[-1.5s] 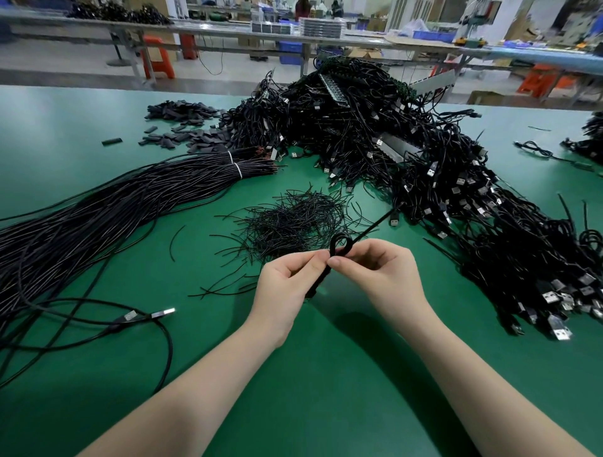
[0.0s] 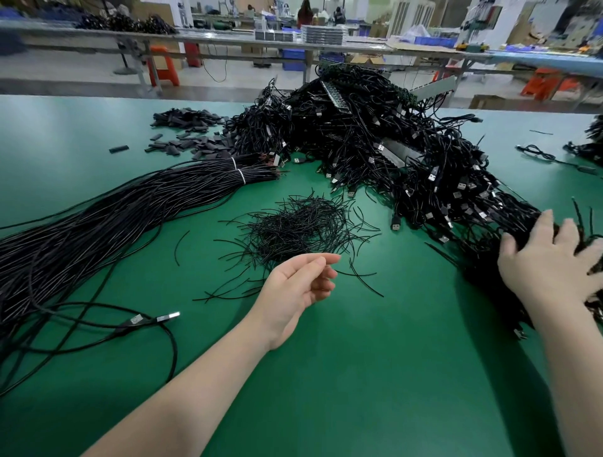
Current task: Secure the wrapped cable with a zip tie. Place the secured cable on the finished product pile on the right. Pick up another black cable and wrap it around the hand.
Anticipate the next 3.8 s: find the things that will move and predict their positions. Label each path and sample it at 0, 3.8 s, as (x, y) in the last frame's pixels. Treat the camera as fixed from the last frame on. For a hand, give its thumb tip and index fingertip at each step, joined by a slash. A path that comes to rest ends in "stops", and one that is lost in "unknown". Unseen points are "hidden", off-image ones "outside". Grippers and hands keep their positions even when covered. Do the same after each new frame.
left hand: (321, 261)/(342, 260) (360, 170)/(369, 164)
right hand: (506, 233)/(549, 214) outside

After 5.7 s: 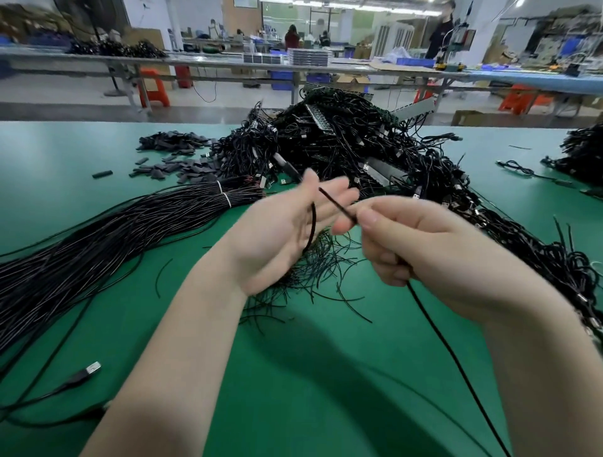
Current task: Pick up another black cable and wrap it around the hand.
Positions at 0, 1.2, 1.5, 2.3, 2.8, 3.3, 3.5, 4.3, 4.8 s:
black USB cable: (351, 219) (303, 267) (288, 205) (328, 218) (315, 226) (319, 312) (315, 322) (288, 260) (284, 260)
black zip tie: hidden hidden hidden hidden hidden hidden hidden (316, 269) (333, 244)
left hand: (318, 170)/(355, 189) (349, 235)/(354, 297) (279, 153)/(330, 163) (338, 171)/(347, 207) (318, 187)/(319, 231) (322, 311)/(330, 265) (320, 325)/(299, 304) (288, 274)/(292, 290) (287, 272)/(292, 292)
right hand: (361, 210)/(340, 240) (351, 212)/(368, 250) (320, 231)/(309, 263) (316, 240)/(312, 241) (317, 238)/(315, 225) (316, 298)/(318, 321) (313, 319)/(323, 336) (320, 266)/(318, 266) (348, 238)/(331, 239)

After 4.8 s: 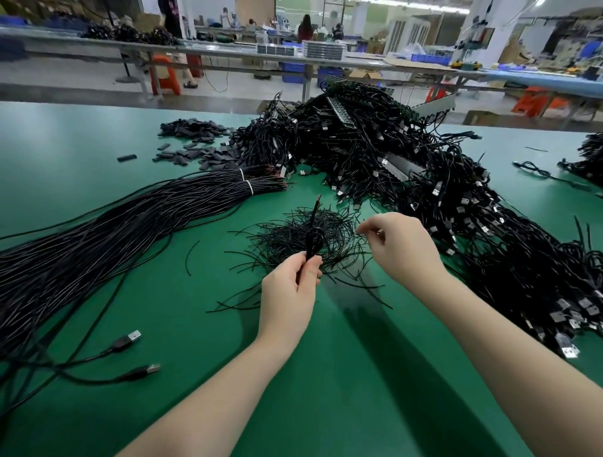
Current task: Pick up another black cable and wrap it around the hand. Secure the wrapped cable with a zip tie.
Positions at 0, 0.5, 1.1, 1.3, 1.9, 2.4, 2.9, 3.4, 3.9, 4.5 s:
black USB cable: (312, 245) (324, 258) (333, 282) (340, 281) (359, 262) (329, 252) (328, 255) (331, 253) (327, 276) (322, 283)
black zip tie: (357, 233) (335, 256) (339, 275) (345, 273) (366, 271) (336, 263) (332, 265) (332, 260) (332, 261) (329, 270)
left hand: (315, 257)/(318, 276) (328, 263)/(330, 282) (344, 275)/(353, 295) (350, 278)/(350, 299) (359, 271)/(369, 283) (324, 262)/(331, 259) (323, 261)/(333, 262) (324, 257)/(329, 250) (329, 248)/(328, 275) (335, 262)/(337, 277)
right hand: (372, 228)/(355, 227) (349, 250)/(336, 253) (348, 269)/(342, 275) (354, 265)/(346, 270) (367, 274)/(381, 261) (338, 259)/(357, 261) (328, 267)/(333, 269) (332, 262)/(344, 270) (333, 265)/(340, 271) (350, 275)/(338, 276)

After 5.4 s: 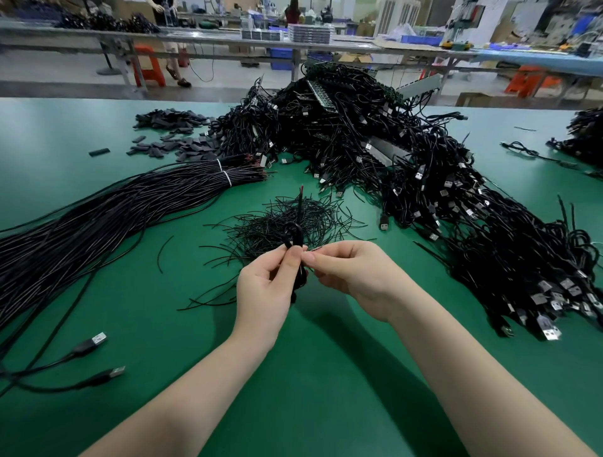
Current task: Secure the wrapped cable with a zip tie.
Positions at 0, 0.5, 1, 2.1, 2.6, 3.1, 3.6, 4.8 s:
black USB cable: (298, 259) (292, 273) (298, 258) (298, 248) (294, 263) (296, 255) (295, 261) (306, 267)
left hand: (296, 245)/(311, 251) (301, 243)/(306, 269) (300, 242)/(309, 241) (300, 247)/(309, 240) (299, 238)/(303, 260) (297, 245)/(296, 241) (295, 238)/(300, 243) (304, 258)/(315, 264)
right hand: (299, 259)/(306, 265) (323, 250)/(308, 253) (298, 256)/(300, 262) (302, 248)/(303, 263) (325, 246)/(317, 255) (298, 247)/(305, 265) (310, 252)/(310, 251) (312, 262)/(317, 247)

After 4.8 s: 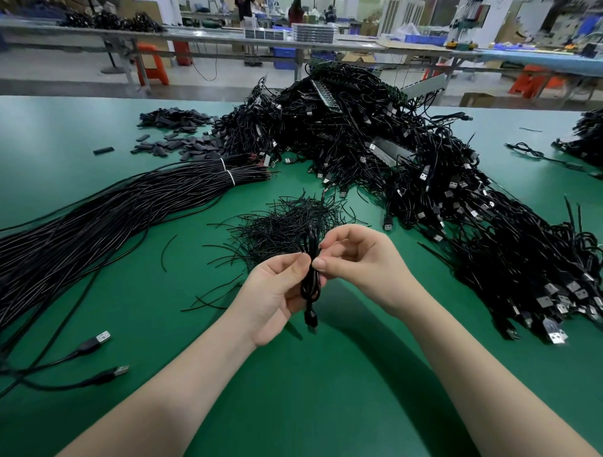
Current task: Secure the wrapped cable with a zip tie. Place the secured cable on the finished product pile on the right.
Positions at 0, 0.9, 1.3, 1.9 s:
black USB cable: (311, 269) (310, 253) (496, 155) hidden
left hand: (309, 259)/(319, 265) (306, 263)/(320, 248) (311, 274)/(326, 249) (250, 230)/(251, 196)
right hand: (316, 263)/(322, 248) (305, 265)/(303, 244) (501, 166)/(507, 152) (424, 210)/(438, 194)

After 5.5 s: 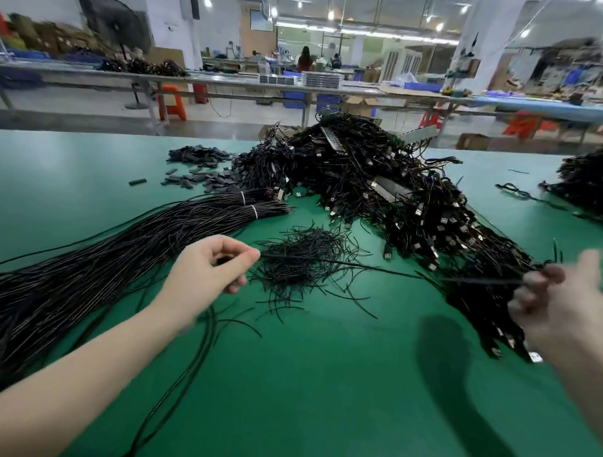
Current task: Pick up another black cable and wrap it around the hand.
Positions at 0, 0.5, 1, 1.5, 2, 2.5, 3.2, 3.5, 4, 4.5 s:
black USB cable: (353, 265) (361, 219) (335, 241) (367, 287) (322, 258) (321, 243) (306, 221) (322, 268) (318, 230) (339, 247)
left hand: (259, 255)/(255, 253) (368, 180)/(374, 190) (320, 248)/(332, 239) (336, 194)/(367, 213) (345, 235)/(353, 272) (311, 176)/(353, 179) (303, 170)/(344, 175) (350, 247)/(349, 282) (322, 191)/(345, 204) (346, 209)/(360, 225)
right hand: (587, 250)/(549, 271) (355, 229)/(369, 206) (337, 239)/(331, 249) (338, 223)/(328, 248) (322, 265)/(355, 284) (329, 255)/(312, 280) (319, 257)/(309, 285) (356, 234)/(371, 261) (324, 238)/(330, 277) (329, 241)/(322, 245)

